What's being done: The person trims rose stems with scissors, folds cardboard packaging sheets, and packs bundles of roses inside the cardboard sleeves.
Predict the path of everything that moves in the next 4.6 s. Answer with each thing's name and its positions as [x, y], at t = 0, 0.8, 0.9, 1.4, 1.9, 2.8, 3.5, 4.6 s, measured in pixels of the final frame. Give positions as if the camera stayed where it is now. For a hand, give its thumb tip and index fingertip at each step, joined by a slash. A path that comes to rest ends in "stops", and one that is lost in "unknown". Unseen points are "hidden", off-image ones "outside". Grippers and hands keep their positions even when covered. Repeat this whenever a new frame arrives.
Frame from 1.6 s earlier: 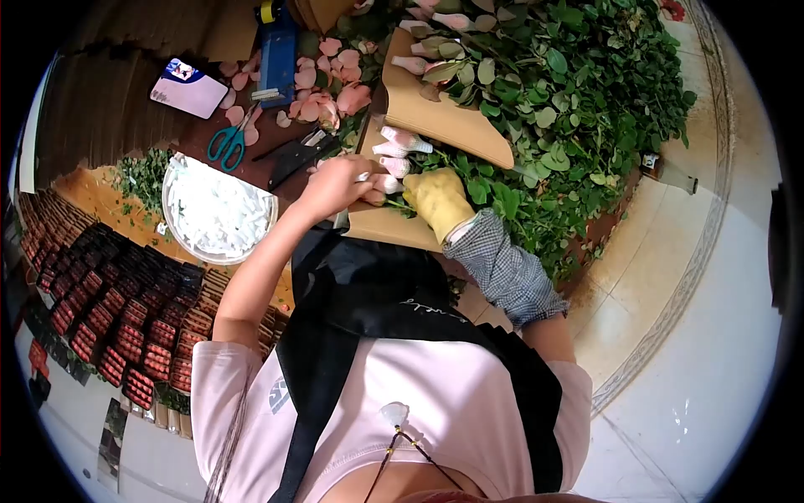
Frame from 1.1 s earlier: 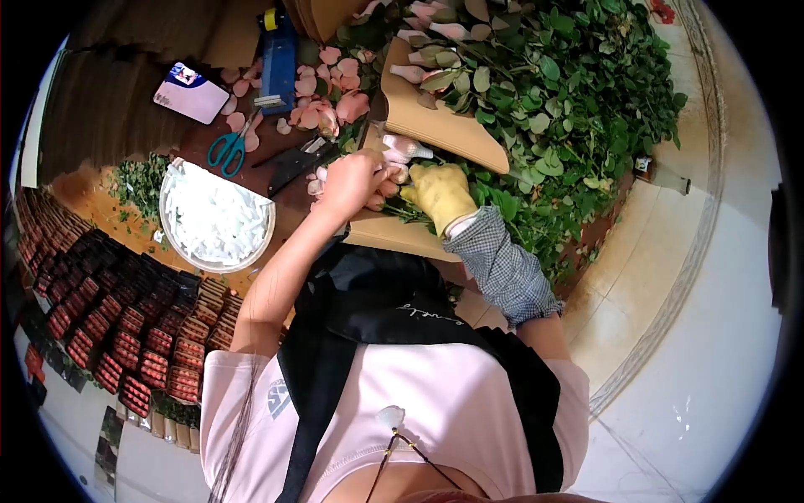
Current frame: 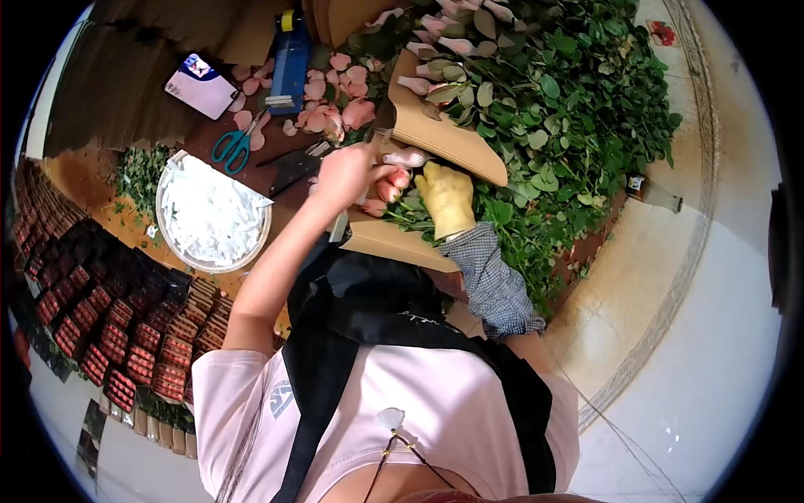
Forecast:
left hand: [386, 166]/[372, 161] [412, 167]/[403, 161] [399, 160]/[397, 153] [168, 234]/[148, 230] [406, 229]/[391, 228] [382, 198]/[369, 207] [389, 202]/[378, 204] [394, 214]/[375, 218]
right hand: [418, 176]/[430, 172] [426, 175]/[431, 173] [432, 169]/[436, 167] [426, 171]/[434, 164] [428, 188]/[427, 168] [408, 213]/[400, 192] [412, 210]/[401, 189] [408, 203]/[397, 186]

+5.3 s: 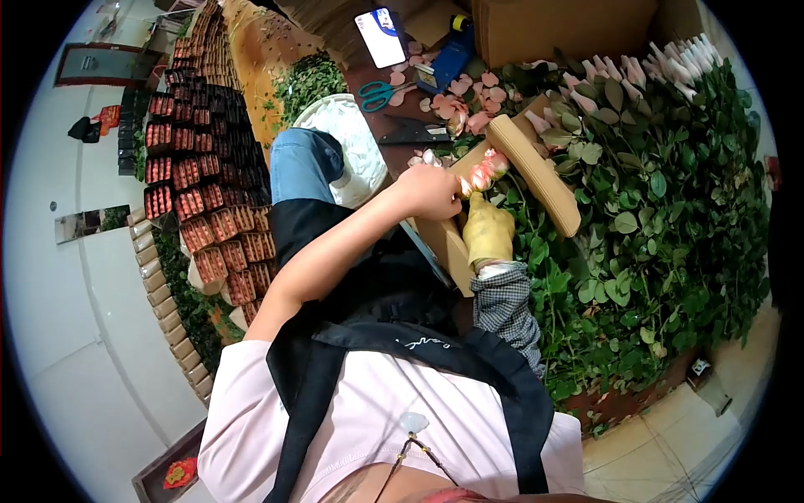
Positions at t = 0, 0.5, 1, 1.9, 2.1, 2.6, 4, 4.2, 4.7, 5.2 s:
large corrugated cardboard wrap: [487, 204] [489, 202] [490, 194] [489, 192] [488, 184] [488, 192] [488, 192] [494, 189] [486, 198] [502, 205]
left hand: [451, 204]/[454, 199] [452, 205]/[446, 199] [459, 205]/[446, 198] [455, 202]/[449, 197] [461, 217]/[450, 211] [458, 229]/[454, 214] [480, 183]/[484, 164] [465, 146]/[468, 146] [473, 184]/[478, 190] [480, 182]/[485, 184]
right hand: [475, 215]/[478, 204] [478, 220]/[479, 201] [477, 212]/[478, 205] [475, 209]/[478, 199] [469, 196]/[477, 197] [489, 194]/[497, 193] [485, 191]/[504, 174] [482, 194]/[504, 178] [496, 191]/[506, 172] [606, 214]/[616, 201]

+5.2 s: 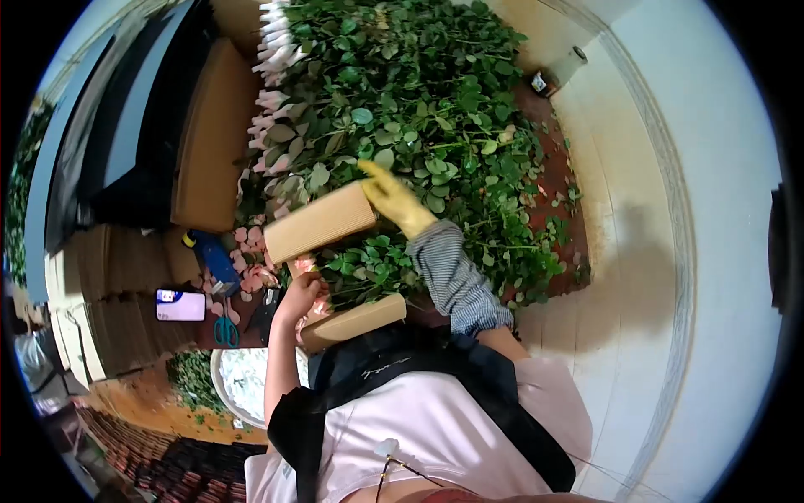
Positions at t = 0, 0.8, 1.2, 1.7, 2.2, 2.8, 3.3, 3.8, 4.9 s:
large corrugated cardboard wrap: [337, 272] [348, 285] [355, 284] [352, 283] [348, 288] [341, 277] stops
small cardboard divider: hidden hidden hidden [300, 292] [310, 287] [310, 277] stops
rose with white net sleeve: hidden hidden hidden hidden hidden hidden hidden [397, 160] [415, 146]
left hand: [316, 280]/[320, 274] [203, 295]/[200, 288] [198, 256]/[179, 257] [297, 300]/[300, 304] [316, 293]/[300, 294] [329, 296]/[320, 305] [335, 296]/[322, 285] stops
right hand: [364, 186]/[358, 170] [344, 296]/[319, 270] [347, 295]/[320, 267] [345, 295]/[329, 270] [344, 300]/[317, 262] [333, 297]/[318, 263] [372, 130]/[372, 109] [402, 167]/[400, 167] [440, 162]/[428, 135]

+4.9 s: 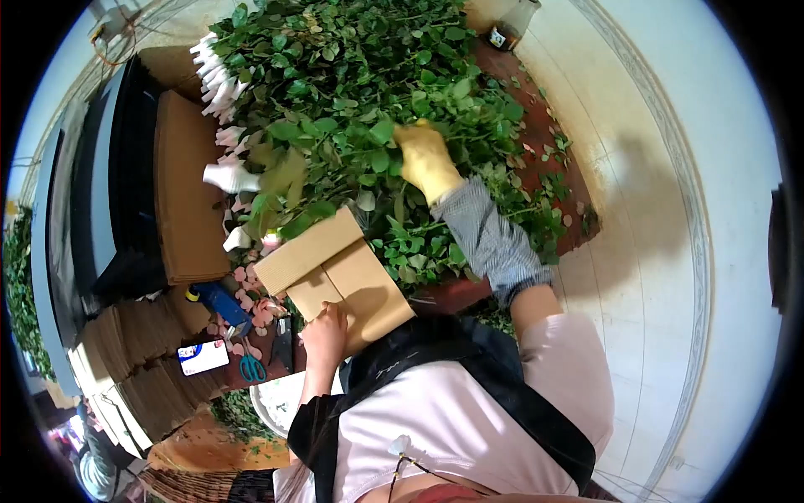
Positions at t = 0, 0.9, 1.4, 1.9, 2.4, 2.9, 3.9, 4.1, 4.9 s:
rose with white net sleeve: [371, 151] [375, 180] [356, 200] [356, 200] hidden hidden hidden hidden hidden
rose with white net sleeve: hidden hidden hidden [331, 157] [380, 204] [415, 277] [412, 274] [413, 277] [406, 286]
rose with white net sleeve: hidden hidden hidden hidden hidden hidden [337, 131] [408, 165] [376, 191]
left hand: [342, 315]/[327, 306] [370, 327]/[343, 315] [368, 323]/[346, 316] [363, 318]/[343, 316] [346, 312]/[327, 294] [345, 337]/[343, 320] [351, 331]/[341, 318] [352, 332]/[338, 322] [347, 326]/[341, 315]
right hand: [408, 153]/[388, 130] [383, 177]/[376, 171] [383, 182]/[379, 166] [364, 135]/[346, 126] [468, 173]/[454, 173] [467, 256]/[461, 243] [356, 113]/[350, 109] [440, 152]/[428, 147] [371, 199]/[358, 189]

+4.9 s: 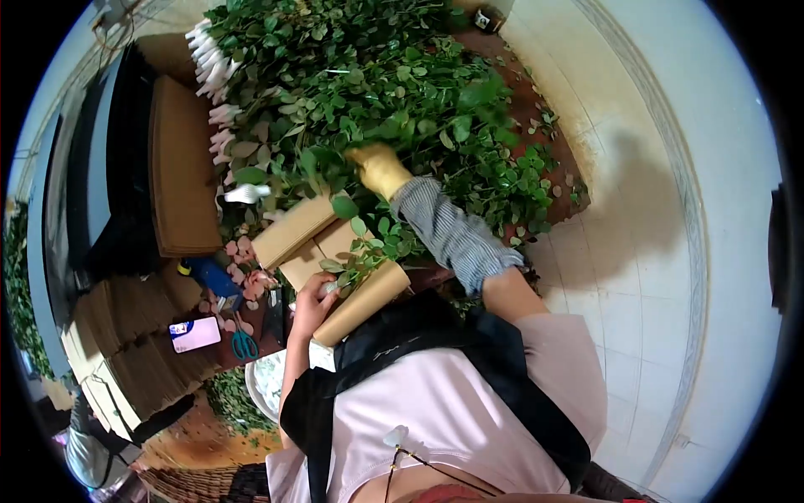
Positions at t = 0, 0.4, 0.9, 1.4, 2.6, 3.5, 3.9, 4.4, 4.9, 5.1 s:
rose with white net sleeve: [396, 249] [392, 240] [397, 240] [398, 240] [378, 250] [394, 250] [391, 251] [386, 252] hidden hidden
rose with white net sleeve: hidden hidden [353, 124] [343, 113] [397, 230] [397, 230] [396, 233] [383, 233] hidden hidden
open pink rose: [273, 188] [273, 188] [273, 188] [273, 188] [273, 188] [273, 188] [273, 188] [278, 188] [294, 246] [340, 262]
left hand: [337, 291]/[331, 280] [338, 291]/[331, 280] [338, 291]/[331, 280] [338, 291]/[331, 280] [333, 289]/[327, 279] [337, 297]/[326, 269] [333, 302]/[320, 274] [327, 291]/[325, 275] [279, 268]/[268, 233] [284, 262]/[307, 237]
right hand: [359, 165]/[347, 156] [368, 157]/[362, 151] [363, 116]/[355, 108] [352, 108]/[346, 103] [428, 237]/[422, 233] [419, 231]/[408, 215] [423, 246]/[406, 228] [376, 150]/[372, 142] [418, 166]/[407, 154] [418, 194]/[415, 188]

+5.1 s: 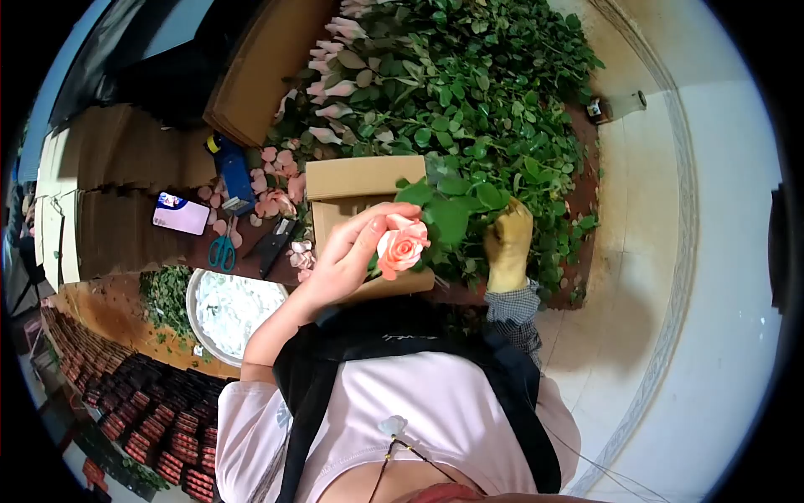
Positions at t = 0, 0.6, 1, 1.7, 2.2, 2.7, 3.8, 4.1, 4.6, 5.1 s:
open pink rose: [402, 244] [372, 236] [360, 252] [383, 243] [353, 254] [340, 279] [348, 270] [343, 270] [349, 264] [347, 257]
left hand: [383, 220]/[414, 210] [334, 210]/[379, 242] [327, 210]/[361, 253] [344, 237]/[348, 220] [323, 259]/[322, 238] [323, 250]/[322, 243] [335, 292]/[321, 264] [338, 276]/[331, 257] [222, 208]/[217, 208] [319, 265]/[313, 251]
right hand: [491, 226]/[494, 220] [472, 232]/[468, 201] [471, 240]/[485, 194] [358, 246]/[362, 218] [361, 270]/[358, 247] [349, 291]/[333, 270] [357, 280]/[353, 266] [355, 275]/[355, 265] [362, 276]/[360, 257] [362, 269]/[358, 251]

